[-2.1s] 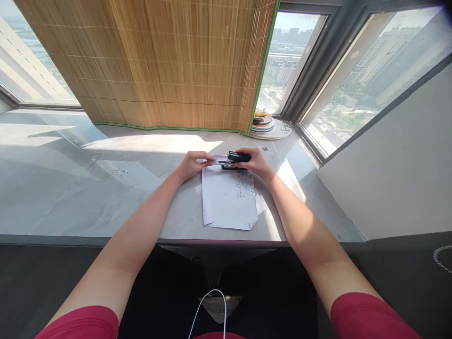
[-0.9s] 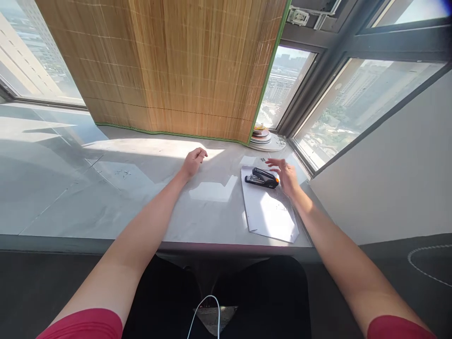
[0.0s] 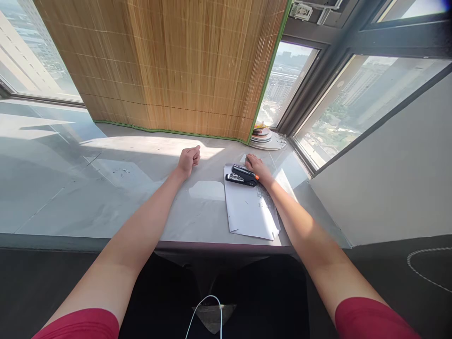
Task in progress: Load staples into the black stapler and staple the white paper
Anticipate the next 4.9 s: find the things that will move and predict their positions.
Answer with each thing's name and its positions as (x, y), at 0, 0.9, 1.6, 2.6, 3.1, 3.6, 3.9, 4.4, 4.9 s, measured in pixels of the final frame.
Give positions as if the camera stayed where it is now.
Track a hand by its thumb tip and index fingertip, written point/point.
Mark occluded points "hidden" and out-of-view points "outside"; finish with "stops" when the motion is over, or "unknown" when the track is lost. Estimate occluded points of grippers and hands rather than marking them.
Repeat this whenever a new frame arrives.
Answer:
black stapler: (242, 176) (218, 171) (266, 197) (244, 191) (241, 191) (248, 194) (249, 194) (222, 177) (226, 186)
white paper: (250, 203) (226, 197) (223, 192) (225, 195) (225, 196) (224, 195) (225, 195) (226, 198) (227, 199)
left hand: (201, 145)/(190, 157) (207, 166)/(210, 164) (208, 159)/(205, 161) (207, 159)/(209, 162) (207, 159)/(210, 162) (207, 159)/(209, 162) (207, 160)/(209, 163) (207, 162)/(209, 163) (199, 151)/(203, 155)
right hand: (245, 163)/(243, 157) (221, 157)/(216, 154) (267, 200)/(260, 190) (244, 179)/(242, 189) (244, 179)/(245, 191) (237, 180)/(240, 191) (250, 197)/(253, 193) (228, 179)/(232, 179) (226, 156)/(227, 153)

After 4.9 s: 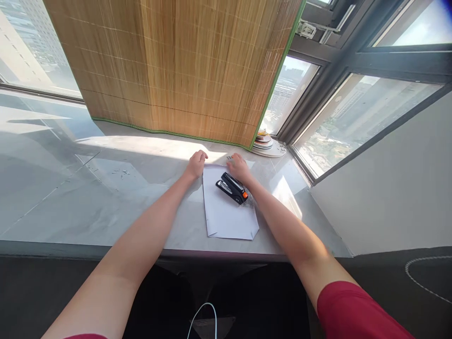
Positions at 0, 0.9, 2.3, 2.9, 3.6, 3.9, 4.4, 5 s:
black stapler: (232, 188) (232, 188) (232, 188) (232, 196) (227, 200) (227, 200) (209, 205) (228, 195)
white paper: (230, 204) (237, 205) (222, 210) (223, 215) stops
small strip of staples: (229, 158) hidden (183, 157) stops
left hand: (204, 155)/(208, 159) (189, 146)/(192, 153) (201, 176)/(206, 175) (197, 182)/(205, 182) (204, 203)/(198, 180) (203, 200)/(195, 178) (179, 181)/(190, 184) (201, 194)/(202, 194)
right hand: (230, 161)/(231, 158) (235, 166)/(238, 159) (224, 162)/(223, 154) (227, 196)/(231, 194) (238, 183)/(231, 186) (227, 195)/(226, 188) (217, 210)/(205, 209) (230, 194)/(228, 187)

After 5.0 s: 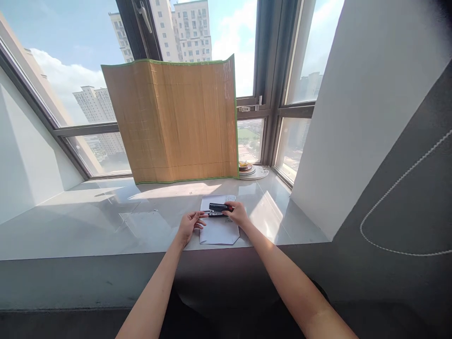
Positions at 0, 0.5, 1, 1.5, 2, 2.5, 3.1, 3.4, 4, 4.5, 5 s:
small strip of staples: (191, 193) (191, 193) (191, 193) (191, 193) (191, 193) (190, 198) (189, 204) (189, 208) (200, 214) hidden hidden
left hand: (201, 211)/(204, 213) (210, 220)/(209, 229) (212, 223)/(212, 226) (212, 220)/(211, 224) (188, 205)/(190, 206) (194, 199)/(196, 195) (188, 211)/(193, 207) (192, 208)/(194, 205) (202, 213)/(204, 213) (205, 216)/(207, 214) (207, 217)/(207, 216)
right hand: (224, 211)/(223, 207) (210, 226)/(208, 223) (212, 224)/(204, 221) (243, 192)/(243, 191) (246, 200)/(247, 201) (246, 200)/(247, 202) (238, 198)/(237, 201) (218, 216)/(217, 210) stops

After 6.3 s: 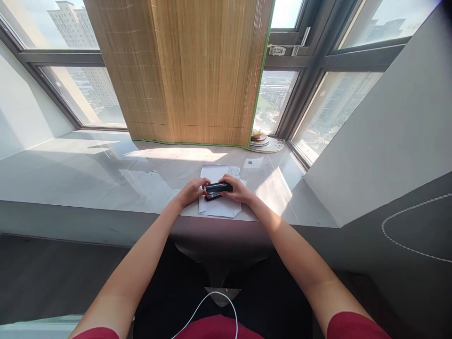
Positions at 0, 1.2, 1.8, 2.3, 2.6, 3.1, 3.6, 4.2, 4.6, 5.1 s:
black stapler: (218, 190) (252, 189) (248, 188) stops
left hand: (208, 191)/(210, 186) (237, 211)/(244, 199) (239, 208)/(246, 198) stops
right hand: (219, 193)/(219, 186) (254, 193)/(248, 182) (256, 194)/(242, 182) (255, 194)/(242, 183) (255, 194)/(243, 182) (255, 194)/(243, 182) (257, 195)/(242, 184) (257, 196)/(242, 183) (257, 196)/(241, 185) (254, 193)/(242, 183)

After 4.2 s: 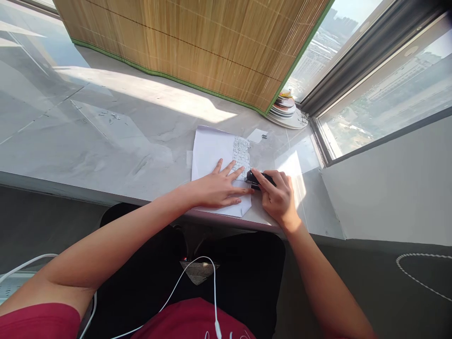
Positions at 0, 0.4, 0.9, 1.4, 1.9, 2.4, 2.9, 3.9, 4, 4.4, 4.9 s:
black stapler: (260, 180) (259, 181) (263, 181) (277, 178) (281, 177) (222, 156) (164, 153) (164, 153) (164, 153) (164, 153) (229, 171)
white paper: (221, 171) (221, 171) (221, 171) (221, 171) (221, 171) (218, 177) (255, 183) (160, 166) (166, 168) (216, 175) (221, 182)
left hand: (240, 202)/(253, 191) (240, 202)/(252, 192) (240, 201)/(251, 192) (236, 190)/(243, 182) (234, 183)/(238, 182) (189, 139)/(193, 152) (177, 146)/(180, 148) (118, 127)/(127, 127) (125, 131)/(133, 129) (166, 152)/(175, 150) (193, 163)/(199, 157)
right hand: (265, 187)/(253, 169) (265, 187)/(250, 170) (263, 184)/(252, 168) (273, 177)/(275, 160) (269, 175)/(272, 171) (221, 158)/(224, 156) (286, 151)/(275, 155) (165, 123)/(175, 109) (173, 125)/(183, 112) (225, 140)/(234, 130) (234, 153)/(230, 150)

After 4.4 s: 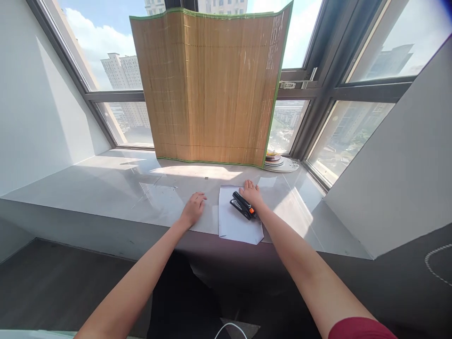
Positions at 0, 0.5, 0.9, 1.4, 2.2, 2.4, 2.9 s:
left hand: (205, 201)/(209, 200) (221, 206)/(225, 202) (221, 205)/(224, 202) (226, 209)/(224, 194) (226, 211)/(224, 197) (226, 209)/(224, 198) (221, 199)/(222, 197)
right hand: (240, 189)/(245, 181) (246, 195)/(244, 194) (249, 203)/(244, 197) (256, 198)/(249, 196) (248, 208)/(244, 203) (246, 210)/(240, 210) (246, 208)/(245, 205)

